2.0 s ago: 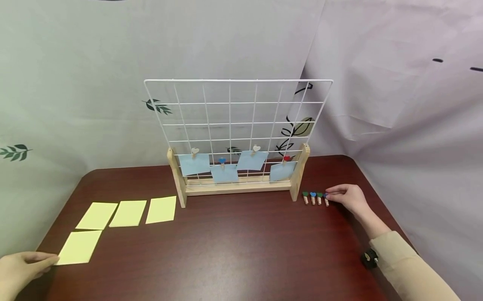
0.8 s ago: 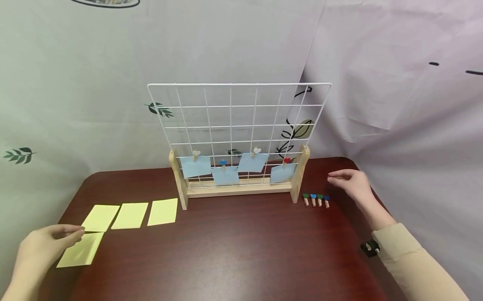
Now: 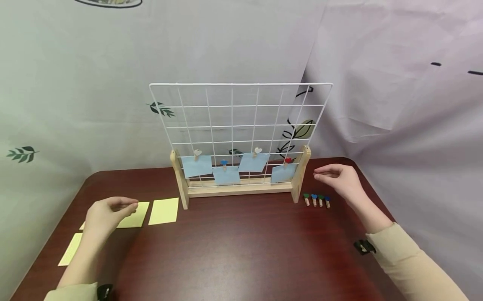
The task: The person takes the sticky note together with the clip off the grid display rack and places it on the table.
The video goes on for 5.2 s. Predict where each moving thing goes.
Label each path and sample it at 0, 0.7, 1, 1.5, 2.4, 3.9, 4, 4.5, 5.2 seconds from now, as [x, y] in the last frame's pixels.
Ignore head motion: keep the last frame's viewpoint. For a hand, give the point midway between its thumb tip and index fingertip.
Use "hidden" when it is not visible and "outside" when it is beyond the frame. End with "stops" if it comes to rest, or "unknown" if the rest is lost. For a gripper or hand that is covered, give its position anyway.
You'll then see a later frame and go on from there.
left hand: [129, 205] [156, 197] [164, 192] [173, 189] [193, 185] [191, 177] stops
right hand: [314, 175] [295, 177] [286, 178] [270, 179] [233, 177] [201, 157] [200, 156] [196, 154] [192, 152]

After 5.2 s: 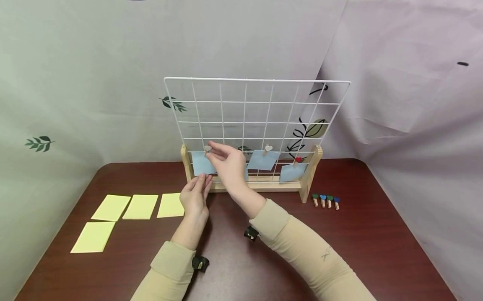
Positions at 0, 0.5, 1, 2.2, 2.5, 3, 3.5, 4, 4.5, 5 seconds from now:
light blue sticky note: [205, 163] [204, 163] [204, 163] [204, 163] [204, 163] [204, 164] [206, 168] [198, 178] [187, 186] [171, 194]
white heart wooden clip: [207, 150] [206, 152] [206, 152] [207, 152] [207, 152] [208, 149] [219, 151] [231, 156] [248, 160] [263, 166]
left hand: [199, 174] [200, 174] [199, 174] [198, 175] [197, 176] [196, 177] [193, 182] [184, 193] [174, 203] [157, 212]
right hand: [202, 148] [201, 146] [201, 147] [202, 149] [202, 148] [205, 145] [217, 147] [231, 153] [248, 158] [264, 163]

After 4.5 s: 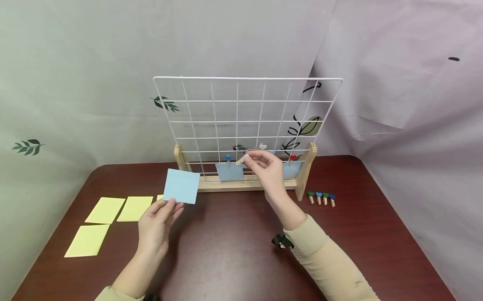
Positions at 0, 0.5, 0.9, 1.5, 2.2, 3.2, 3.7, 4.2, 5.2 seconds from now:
light blue sticky note: [181, 186] [164, 196] [146, 209] [132, 221] [121, 233] [124, 237] [125, 238] [124, 234] [124, 234]
white heart wooden clip: [242, 160] [258, 165] [269, 172] [284, 181] [298, 191] [312, 210] stops
left hand: [168, 204] [151, 214] [134, 225] [117, 240] [106, 249] [104, 254] [105, 257] [108, 253] [140, 232]
right hand: [242, 157] [259, 162] [270, 169] [286, 179] [299, 189] [311, 208] [315, 211] [314, 209] [310, 197]

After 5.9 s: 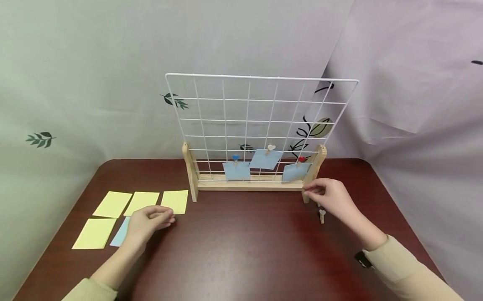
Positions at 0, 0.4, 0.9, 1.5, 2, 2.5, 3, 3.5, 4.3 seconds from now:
left hand: [166, 214] [181, 206] [196, 198] [211, 190] [219, 180] [220, 176] stops
right hand: [303, 193] [292, 191] [280, 188] [267, 184] [255, 179] [243, 171] [236, 164] [236, 162] [232, 158]

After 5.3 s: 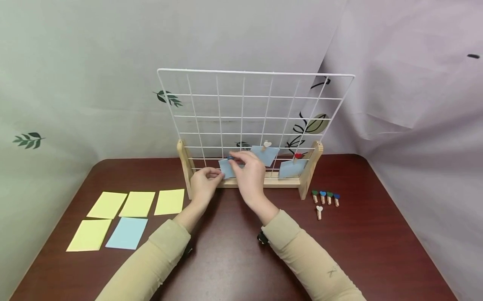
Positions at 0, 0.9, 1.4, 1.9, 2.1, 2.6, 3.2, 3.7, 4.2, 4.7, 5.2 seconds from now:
light blue sticky note: [228, 169] [228, 169] [228, 170] [227, 172] [228, 174] [227, 182] [214, 193] [200, 205] [184, 214] [177, 220] [172, 224]
blue heart wooden clip: [230, 159] [231, 158] [230, 158] [230, 159] [232, 161] [237, 167] [249, 171] [262, 175] [276, 178] [292, 185] [307, 195]
left hand: [219, 175] [218, 175] [217, 177] [215, 179] [214, 182] [209, 190] [195, 203] [180, 215] [163, 225] [154, 230] [149, 234]
right hand: [225, 155] [226, 158] [226, 156] [226, 156] [227, 158] [234, 165] [246, 171] [260, 174] [276, 176] [292, 184] [306, 193]

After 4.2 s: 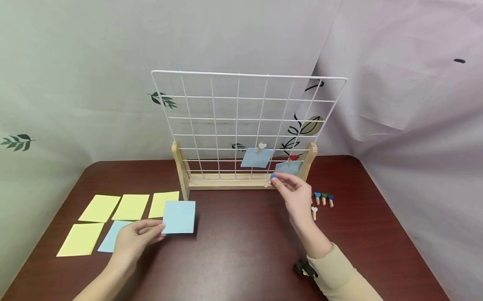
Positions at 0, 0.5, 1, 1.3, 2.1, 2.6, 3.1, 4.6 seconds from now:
light blue sticky note: [179, 217] [171, 223] [166, 227] [164, 228] [160, 231] [158, 232] stops
blue heart wooden clip: [271, 179] [287, 186] [302, 196] [306, 199] [320, 205] [325, 211] [324, 215] [324, 215]
left hand: [158, 228] [148, 233] [143, 237] [141, 238] [136, 242] [135, 244] [134, 245] [137, 233]
right hand: [271, 178] [287, 185] [301, 194] [307, 197] [320, 203] [326, 209] [324, 214] [323, 205]

